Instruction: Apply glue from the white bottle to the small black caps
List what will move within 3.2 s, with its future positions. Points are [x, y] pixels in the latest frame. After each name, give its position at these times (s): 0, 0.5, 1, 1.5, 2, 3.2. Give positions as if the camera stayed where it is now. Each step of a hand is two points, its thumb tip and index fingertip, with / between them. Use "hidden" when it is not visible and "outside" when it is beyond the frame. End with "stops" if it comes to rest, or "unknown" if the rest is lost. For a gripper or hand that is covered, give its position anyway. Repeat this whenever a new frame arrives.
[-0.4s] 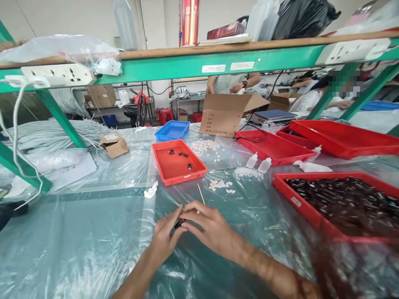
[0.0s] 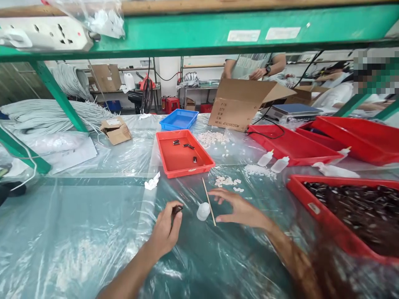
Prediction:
white glue bottle: [203, 212] [208, 211] [210, 215] [212, 216] [214, 213] [211, 221]
small black cap: [176, 210] [183, 211] [185, 211] [187, 213] [185, 213] [185, 216]
left hand: [179, 212]/[182, 206] [184, 213]/[188, 209] [185, 213]/[190, 209] [185, 213]/[192, 211] [185, 216]/[190, 213] [188, 216]/[188, 216]
right hand: [212, 213]/[204, 197] [206, 219]/[200, 207] [209, 221]/[204, 209] [211, 220]/[207, 213] [211, 216]/[210, 207] [213, 225]/[206, 220]

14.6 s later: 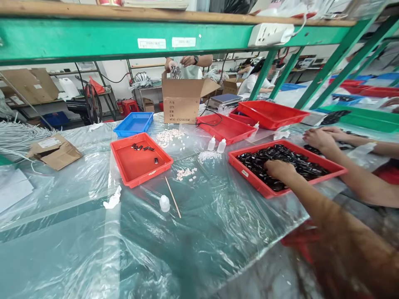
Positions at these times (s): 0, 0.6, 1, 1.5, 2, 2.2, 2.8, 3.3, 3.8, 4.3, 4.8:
white glue bottle: [165, 203] [165, 203] [165, 203] [168, 206] [169, 208] [169, 208] [169, 208] [170, 212] [174, 202] [172, 206] [169, 207]
small black cap: hidden [175, 211] [146, 216] [150, 215] [150, 215] [150, 214] [152, 216] [152, 215] [148, 218] [151, 216] [151, 217]

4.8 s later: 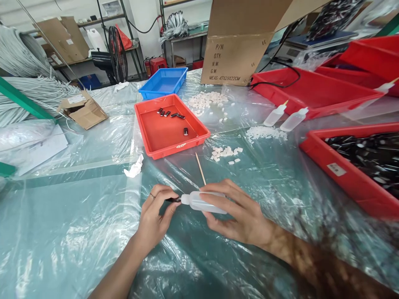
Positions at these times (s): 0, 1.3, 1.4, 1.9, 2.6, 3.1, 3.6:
white glue bottle: [205, 202] [196, 188] stops
small black cap: [173, 199] [176, 200] [175, 199] [179, 204] [188, 216] [189, 219] [174, 217]
left hand: [178, 200]/[178, 199] [179, 202]/[179, 200] [178, 202]/[177, 199] [182, 207]/[181, 203] [195, 218]/[193, 217] [195, 221]/[192, 222] [185, 218]/[180, 221]
right hand: [207, 204]/[192, 199] [193, 195]/[194, 183] [196, 194]/[194, 179] [231, 161]/[223, 167] [192, 218]/[195, 218] [196, 222]/[193, 225] [252, 136]/[245, 139]

